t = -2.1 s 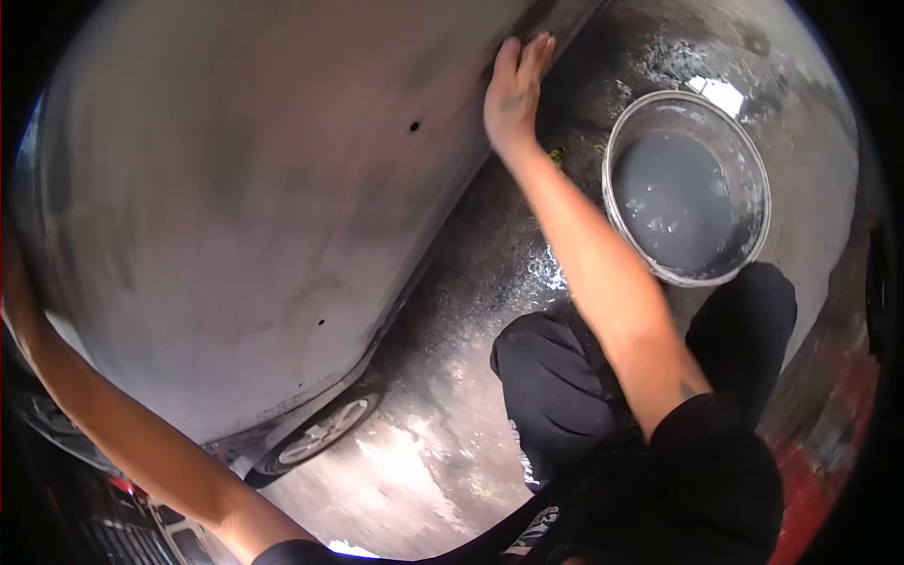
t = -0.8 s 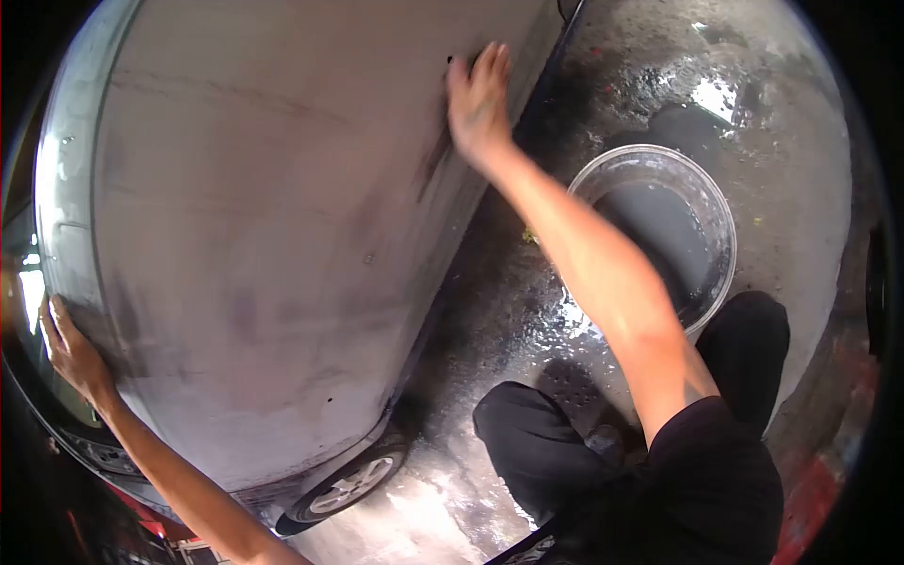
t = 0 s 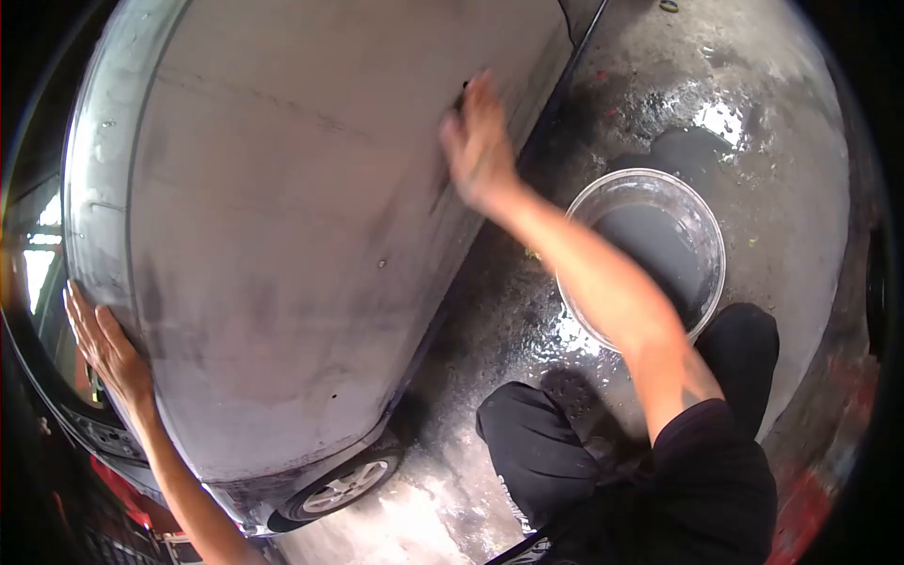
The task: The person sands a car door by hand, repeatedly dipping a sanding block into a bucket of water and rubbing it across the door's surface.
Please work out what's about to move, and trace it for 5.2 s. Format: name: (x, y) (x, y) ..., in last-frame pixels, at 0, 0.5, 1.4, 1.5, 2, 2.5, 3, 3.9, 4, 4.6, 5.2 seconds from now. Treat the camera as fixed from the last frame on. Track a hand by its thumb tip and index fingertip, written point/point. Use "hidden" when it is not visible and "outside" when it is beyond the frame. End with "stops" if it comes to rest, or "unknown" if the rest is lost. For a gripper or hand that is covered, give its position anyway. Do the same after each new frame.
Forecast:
dark sanding block: (470, 107) (499, 69) (427, 164) (416, 195) (462, 148) (494, 117) (490, 107) (515, 99) (465, 170) (427, 227) (509, 86)
left hand: (98, 309)/(73, 281) (114, 326)/(86, 300) unknown
right hand: (442, 124)/(475, 78) (460, 88)/(498, 56) (393, 188)/(439, 134) (382, 234)/(416, 173) (423, 169)/(469, 127) (468, 114)/(504, 93) (450, 122)/(493, 94) (479, 99)/(521, 83) (425, 182)/(478, 144) (391, 246)/(433, 196) (485, 84)/(516, 66)

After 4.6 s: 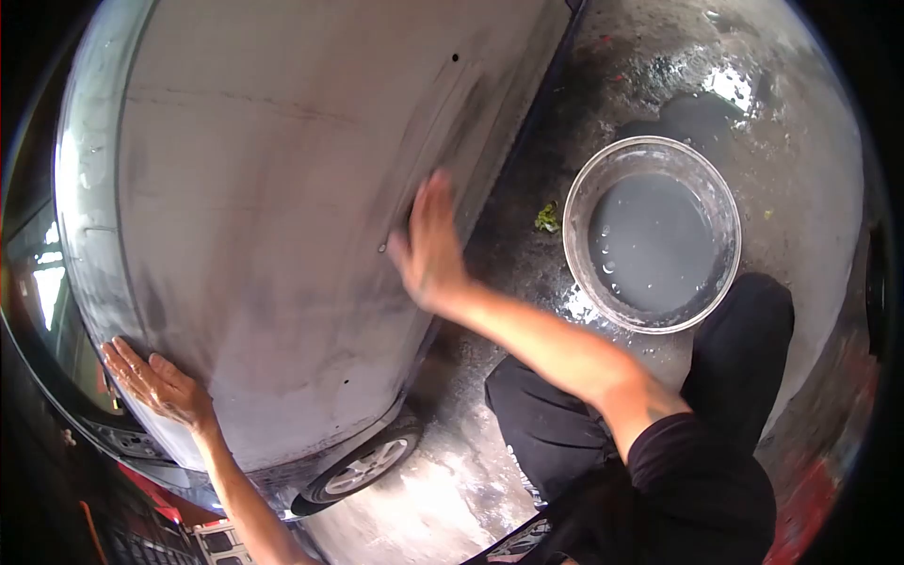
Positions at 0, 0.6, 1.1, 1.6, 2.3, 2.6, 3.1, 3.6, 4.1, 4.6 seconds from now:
dark sanding block: (425, 209) (501, 56) (497, 66) (523, 72) (638, 122) (385, 213) (410, 229) (430, 207) (466, 121) (498, 68)
right hand: (391, 230)/(429, 176) (474, 56)/(508, 35) (471, 57)/(512, 41) (513, 68)/(520, 54) (630, 124)/(623, 100) (351, 247)/(378, 187) (381, 272)/(401, 212) (400, 224)/(428, 172) (433, 139)/(469, 95) (462, 70)/(504, 37)

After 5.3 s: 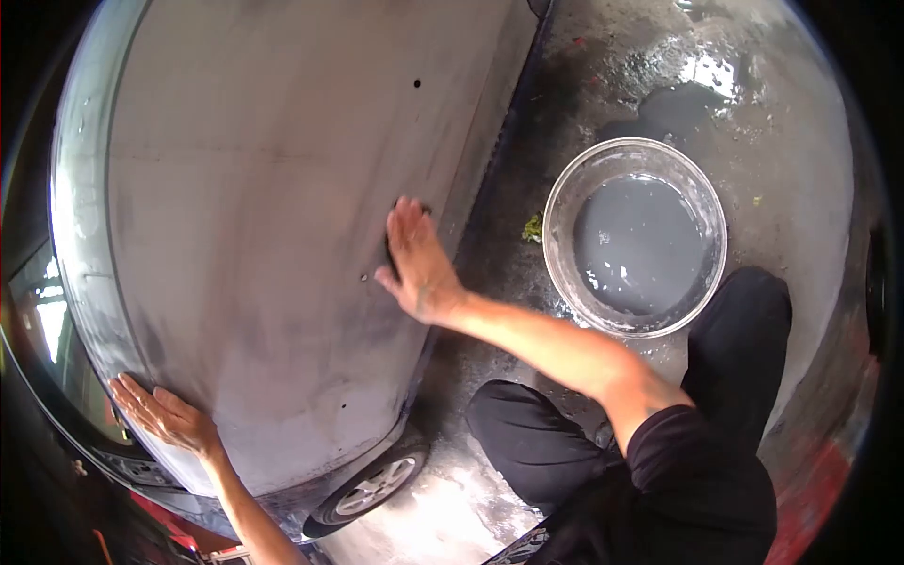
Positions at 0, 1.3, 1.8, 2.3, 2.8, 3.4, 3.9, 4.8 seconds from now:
dark sanding block: (405, 230) (425, 208) (440, 113) (455, 96) (457, 20) (394, 103) (365, 47) (582, 153)
right hand: (378, 274)/(395, 214) (395, 239)/(423, 185) (405, 126)/(445, 79) (420, 102)/(463, 68) (417, 21)/outside (365, 128)/(392, 71) (355, 102)/(347, 34) (571, 155)/(559, 153)

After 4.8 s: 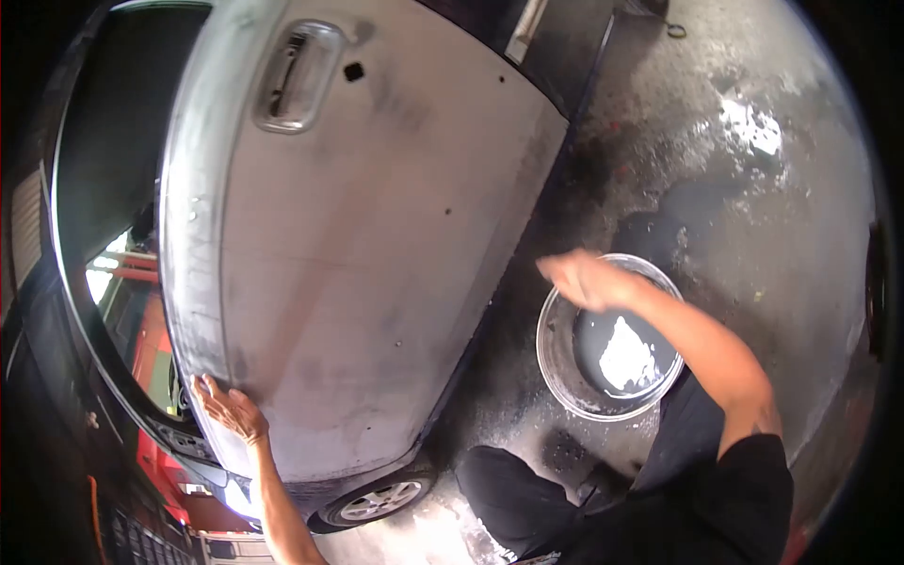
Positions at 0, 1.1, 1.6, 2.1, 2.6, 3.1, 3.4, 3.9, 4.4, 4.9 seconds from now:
dark sanding block: (565, 275) (584, 125) (565, 95) outside (595, 115) (617, 130) (554, 206) (601, 136) (591, 151) (579, 172)
gray primed car door: (339, 268) (347, 258) (346, 248) (345, 256) (347, 237) (343, 238) stops
left hand: (228, 389)/(200, 375) (144, 285)/(148, 282) (147, 282)/(151, 277) (148, 285)/(152, 282) stops
right hand: (554, 279)/(548, 273) (523, 129)/(555, 77) (518, 96)/(560, 59) outside (583, 106)/(591, 92) (615, 120)/(612, 112) (519, 209)/(562, 182) (581, 140)/(601, 121) (572, 154)/(597, 131) (559, 170)/(586, 152)

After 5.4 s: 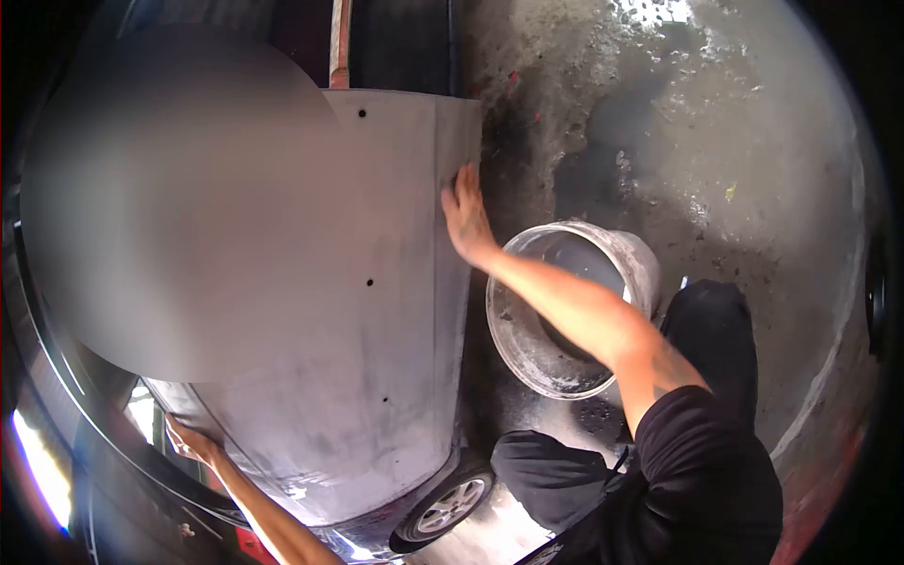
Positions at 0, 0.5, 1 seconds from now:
dark sanding block: (460, 188) (470, 114) (438, 199)
right hand: (443, 190)/(463, 164) (452, 110)/(467, 94) (420, 215)/(434, 176)

